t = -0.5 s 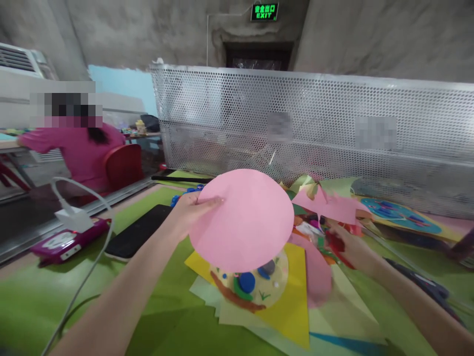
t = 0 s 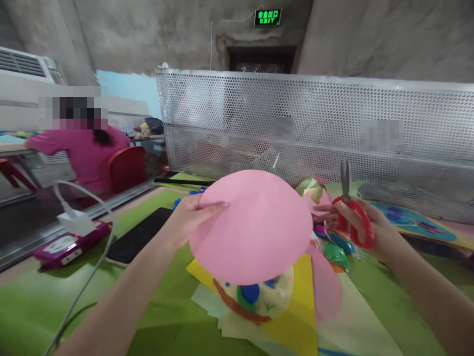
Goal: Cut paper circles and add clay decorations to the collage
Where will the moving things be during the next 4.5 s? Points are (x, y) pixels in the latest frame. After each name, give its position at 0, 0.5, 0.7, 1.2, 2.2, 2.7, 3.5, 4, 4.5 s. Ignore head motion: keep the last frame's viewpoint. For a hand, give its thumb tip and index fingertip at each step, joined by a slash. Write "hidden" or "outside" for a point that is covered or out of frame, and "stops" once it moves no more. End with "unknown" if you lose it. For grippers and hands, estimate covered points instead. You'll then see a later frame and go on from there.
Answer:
pink paper circle: (250, 226) (287, 227) (281, 228) (297, 223) (283, 236) (289, 241) (289, 244) (293, 256) (291, 263)
red-handled scissors: (348, 206) (394, 236) (372, 237) (405, 247) (398, 279) (400, 281) (393, 273) (395, 277) (397, 280)
left hand: (230, 205)/(229, 206) (246, 233)/(246, 225) (245, 228)/(244, 224) (263, 235)/(261, 233) (242, 224)/(238, 221) (249, 229)/(245, 226) (251, 232)/(249, 228) (253, 235)/(249, 233) (254, 236)/(249, 239)
right hand: (332, 203)/(334, 206) (343, 238)/(357, 228) (334, 246)/(347, 234) (360, 242)/(363, 237) (386, 281)/(373, 275) (388, 282)/(370, 279) (383, 271)/(386, 286) (381, 275)/(382, 287) (383, 284)/(371, 280)

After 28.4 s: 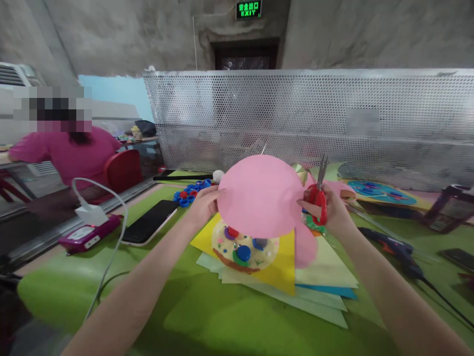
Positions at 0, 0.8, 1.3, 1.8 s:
pink paper circle: (261, 196) (263, 202) (254, 203) (260, 203)

